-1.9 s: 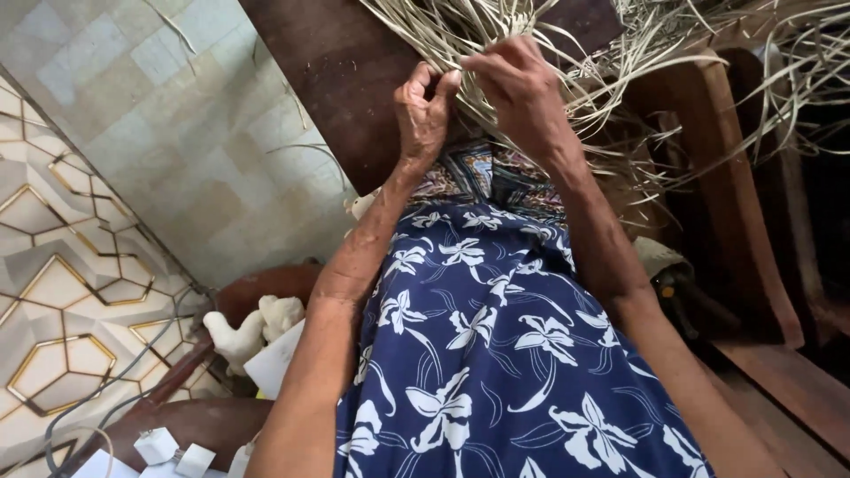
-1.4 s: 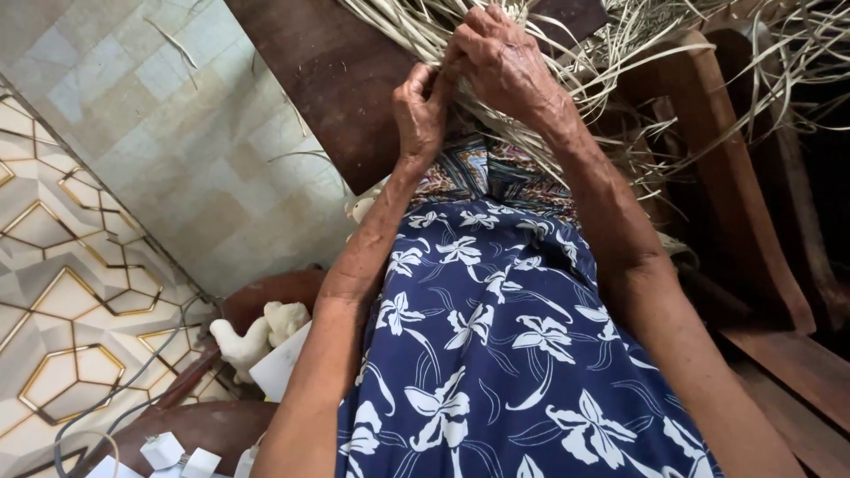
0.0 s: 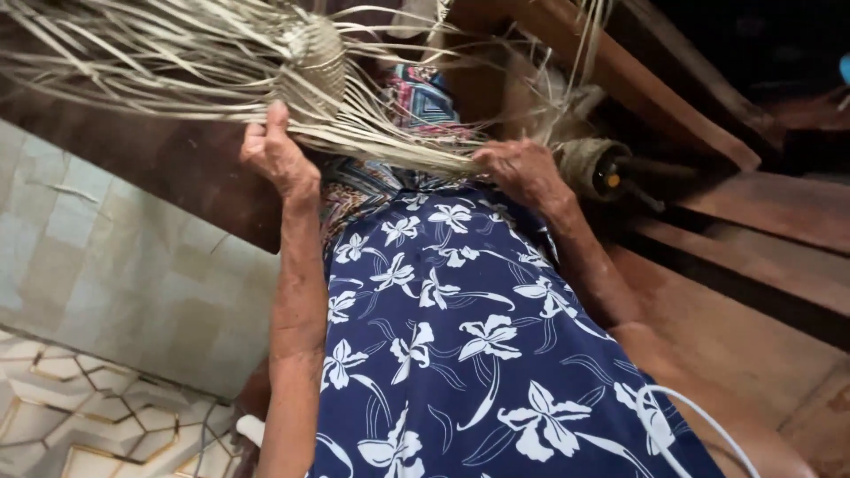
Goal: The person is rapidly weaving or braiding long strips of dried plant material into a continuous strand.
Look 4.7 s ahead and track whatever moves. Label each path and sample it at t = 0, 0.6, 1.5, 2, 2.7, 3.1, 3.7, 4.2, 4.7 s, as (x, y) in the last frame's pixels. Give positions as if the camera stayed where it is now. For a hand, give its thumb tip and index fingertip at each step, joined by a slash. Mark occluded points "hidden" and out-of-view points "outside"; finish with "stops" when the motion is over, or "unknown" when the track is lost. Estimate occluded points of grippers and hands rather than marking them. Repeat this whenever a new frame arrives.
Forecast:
single long dried leaf strip: hidden hidden hidden outside (524, 1) (516, 9) (492, 33) (205, 165) (144, 165)
left hand: (276, 105)/(280, 120) (245, 105)/(248, 117) (433, 171)/(434, 172) (423, 172)/(425, 168) (419, 153)/(432, 149) (411, 160)/(415, 168) (359, 189)/(370, 197) (15, 352)/outside (35, 293)/(49, 272)
right hand: (482, 152)/(476, 159) (522, 142)/(520, 133) (597, 16)/(603, 37) outside (424, 162)/(430, 169) (414, 136)/(417, 141) (383, 104)/(393, 114) outside outside

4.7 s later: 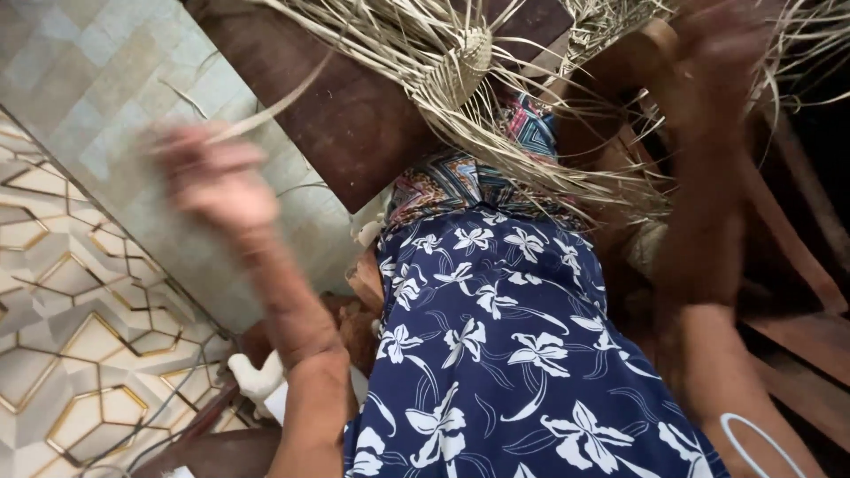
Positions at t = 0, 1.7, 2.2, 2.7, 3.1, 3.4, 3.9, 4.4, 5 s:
woven straw piece with long loose strands: (454, 74) (454, 74) (454, 74) (454, 74) (444, 86) (442, 88) (441, 91) (443, 90) (451, 88)
single long dried leaf strip: (295, 96) hidden (348, 169) (324, 97) (414, 89) (419, 87) (418, 88) (417, 90) (454, 68)
left hand: (160, 168)/(178, 155) (337, 128)/(312, 102) (429, 106)/(433, 97) (243, 110)/(246, 108) (399, 97)/(390, 101) (401, 100)/(398, 104) (398, 96)/(401, 97) (408, 101)/(406, 99) (414, 113)/(414, 120)
right hand: (743, 28)/(744, 16) (465, 99)/(469, 110) (440, 99)/(452, 101) (513, 68)/(519, 84) (468, 72)/(480, 79) (467, 57)/(474, 67) (446, 57)/(457, 60) (445, 59)/(456, 56) outside

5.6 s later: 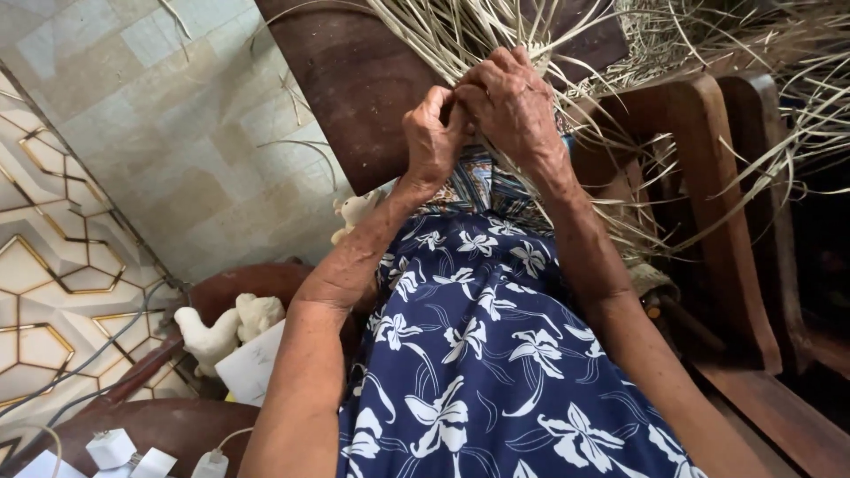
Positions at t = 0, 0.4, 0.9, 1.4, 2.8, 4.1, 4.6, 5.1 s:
woven straw piece with long loose strands: (494, 80) (496, 80) (498, 84) (507, 84) (514, 84) (511, 91) stops
left hand: (468, 104)/(464, 103) (468, 107)/(464, 104) (467, 106)/(466, 106) (469, 102)/(466, 105) (482, 104)/(476, 110) (482, 108)/(481, 108) (475, 103)/(478, 102) (479, 97)/(471, 114)
right hand: (461, 88)/(466, 90) (463, 101)/(471, 102) (478, 116)/(488, 120) (483, 126)/(487, 131) (491, 120)/(502, 124) (497, 92)/(511, 90) (487, 128)/(499, 121) (499, 125)/(498, 123)

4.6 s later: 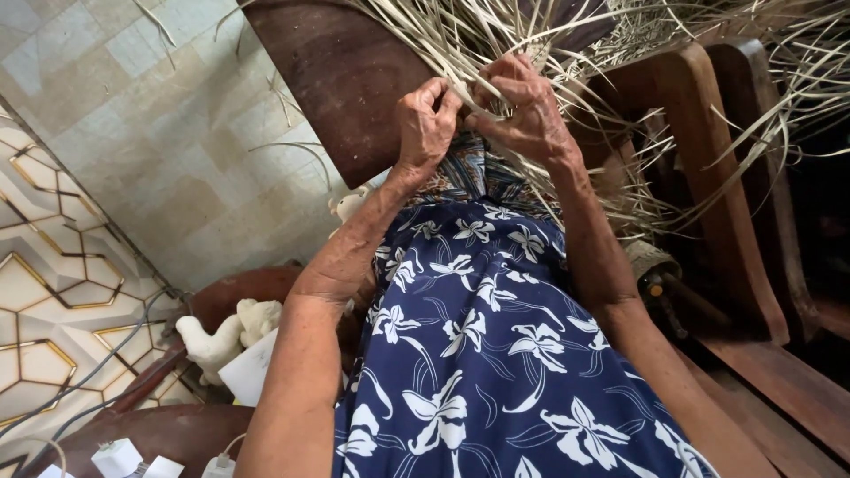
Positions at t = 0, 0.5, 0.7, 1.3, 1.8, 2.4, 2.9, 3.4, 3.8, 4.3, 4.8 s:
left hand: (455, 94)/(458, 93) (459, 88)/(452, 105) (462, 91)/(455, 105) (462, 92)/(465, 91) (474, 94)/(466, 101) (477, 92)/(467, 92) (472, 91)/(468, 99) (474, 90)/(467, 92) (461, 94)/(464, 93) (465, 90)/(466, 96) (470, 93)/(471, 88)
right hand: (469, 118)/(481, 111) (482, 114)/(481, 113) (477, 111)/(486, 126) (482, 75)/(479, 92) (468, 74)/(472, 70) (475, 95)/(479, 76) (469, 76)/(490, 75) (476, 77)/(480, 75) (468, 110)/(481, 102) (495, 99)/(503, 101) (483, 110)/(485, 132)

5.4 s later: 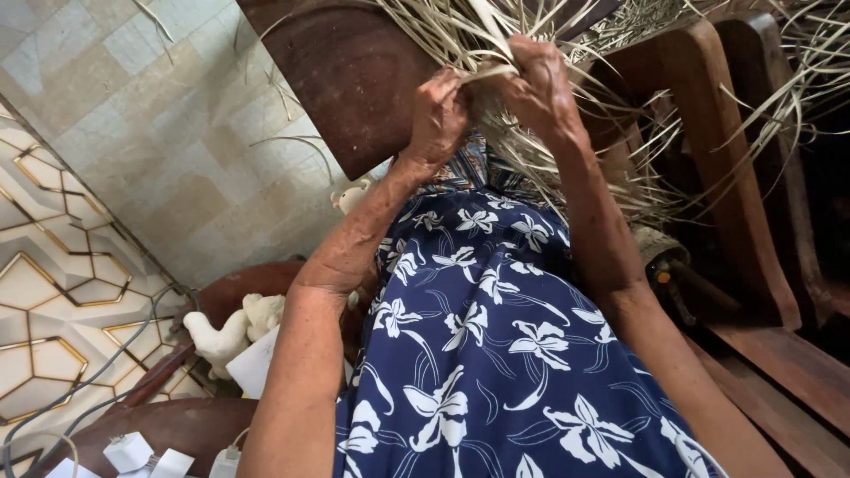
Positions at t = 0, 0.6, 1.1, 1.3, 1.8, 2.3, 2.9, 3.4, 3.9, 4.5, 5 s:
left hand: (477, 86)/(481, 85) (475, 87)/(470, 77) (466, 88)/(470, 81) (475, 86)/(475, 86) (471, 82)/(458, 74) (476, 82)/(472, 87) (477, 85)/(477, 82) (471, 85)/(472, 76) (472, 84)/(477, 88) (474, 80)/(472, 70) (474, 81)/(454, 74)
right hand: (491, 69)/(489, 82) (475, 77)/(480, 64) (470, 101)/(493, 88) (477, 109)/(479, 96) (494, 91)/(494, 78) (488, 100)/(494, 109) (490, 63)/(505, 64) (470, 93)/(490, 82) (503, 82)/(507, 74) (515, 70)/(513, 63) (516, 62)/(519, 60)

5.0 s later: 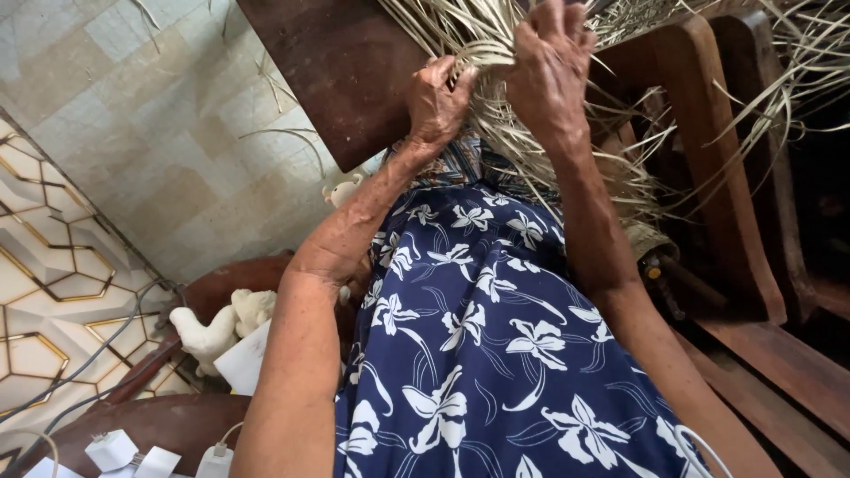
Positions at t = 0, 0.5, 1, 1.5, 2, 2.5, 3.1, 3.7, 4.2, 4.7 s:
left hand: (472, 72)/(452, 64) (463, 74)/(464, 75) (470, 73)/(467, 80) (475, 77)/(472, 78) (476, 74)/(473, 76) (476, 80)/(474, 82) (473, 83)/(473, 79) (476, 85)/(475, 78) (480, 82)/(486, 78) (484, 80)/(479, 65)
right hand: (516, 53)/(519, 50) (493, 91)/(491, 99) (489, 97)/(489, 109) (495, 92)/(492, 103) (487, 98)/(492, 104) (488, 103)/(492, 128) (494, 105)/(492, 108) (497, 96)/(495, 108) (489, 71)/(489, 85) (505, 67)/(508, 71)

